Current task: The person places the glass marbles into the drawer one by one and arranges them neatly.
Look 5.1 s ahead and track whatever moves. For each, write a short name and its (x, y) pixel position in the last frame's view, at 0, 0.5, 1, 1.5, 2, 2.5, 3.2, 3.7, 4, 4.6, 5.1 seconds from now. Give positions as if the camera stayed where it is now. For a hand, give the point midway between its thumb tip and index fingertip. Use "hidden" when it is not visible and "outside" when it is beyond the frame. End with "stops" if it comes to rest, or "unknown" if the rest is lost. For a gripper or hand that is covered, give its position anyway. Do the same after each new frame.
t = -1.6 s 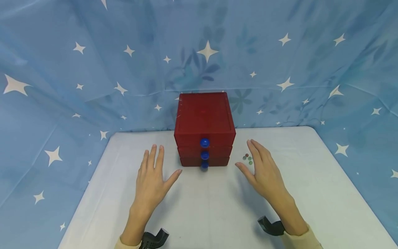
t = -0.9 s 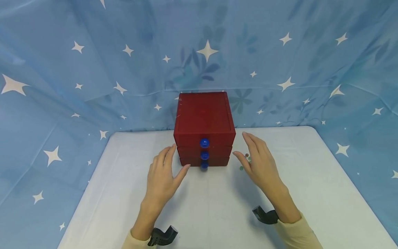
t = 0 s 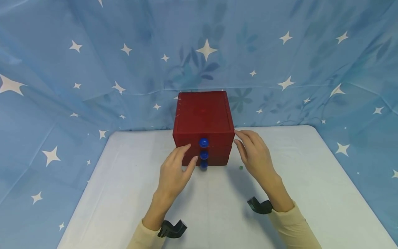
red top drawer with blue knob: (204, 140) (204, 140) (204, 140) (204, 141) (204, 142) (204, 144) (205, 149) (205, 151) (205, 153) (206, 156) (206, 157)
left hand: (196, 152) (205, 149) (208, 147) (210, 145) (210, 146) (209, 150) (210, 159) (210, 164) (210, 167) (211, 172) (211, 174)

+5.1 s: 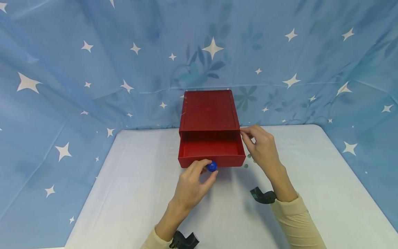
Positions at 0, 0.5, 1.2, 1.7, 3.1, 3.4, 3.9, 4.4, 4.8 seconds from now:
left hand: (217, 169) (207, 166) (182, 143) (177, 133) (182, 131) stops
right hand: (244, 132) (244, 132) (244, 133) (244, 133) (244, 132) (244, 132) (245, 133) (254, 132) (260, 132)

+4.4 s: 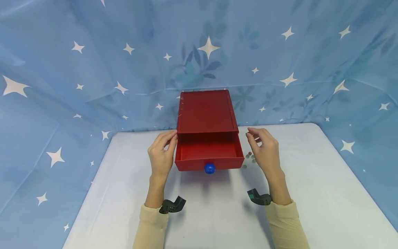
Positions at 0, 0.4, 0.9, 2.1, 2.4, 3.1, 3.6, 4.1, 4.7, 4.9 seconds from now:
reddish glass marble: (250, 154) (250, 154) (250, 154) (250, 154) (250, 154) (249, 152) (249, 153) (251, 151) (254, 145) (254, 143)
right hand: (252, 133) (258, 133) (260, 137) (257, 148) (255, 151) (254, 154) (254, 154) (255, 153) (258, 146) (258, 145)

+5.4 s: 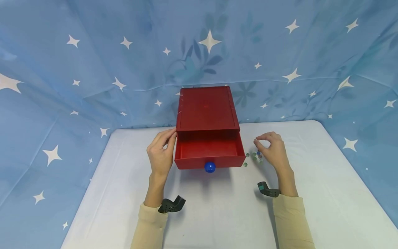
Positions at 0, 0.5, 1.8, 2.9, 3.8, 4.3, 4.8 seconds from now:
reddish glass marble: (256, 140) (258, 137) (262, 133) (260, 132) (245, 139) (238, 141) hidden
right hand: (260, 140) (262, 137) (266, 134) (263, 133) (248, 141) (241, 144) (241, 144)

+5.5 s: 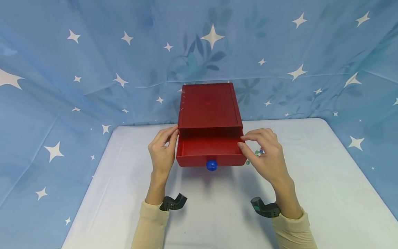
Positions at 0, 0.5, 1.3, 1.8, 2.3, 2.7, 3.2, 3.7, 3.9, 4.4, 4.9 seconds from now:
right hand: (244, 143) (247, 142) (253, 138) (256, 136) (258, 135) (262, 134) (262, 134) (260, 135) (260, 135) (259, 136) (258, 138)

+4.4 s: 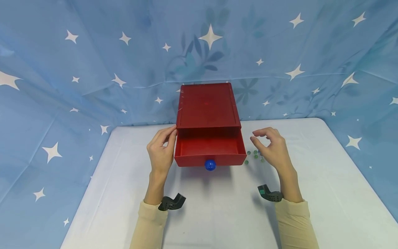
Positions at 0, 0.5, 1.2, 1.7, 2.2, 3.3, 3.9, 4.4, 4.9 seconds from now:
right hand: (257, 136) (256, 138) (256, 141) (255, 142) (255, 144) (254, 149) (254, 151) stops

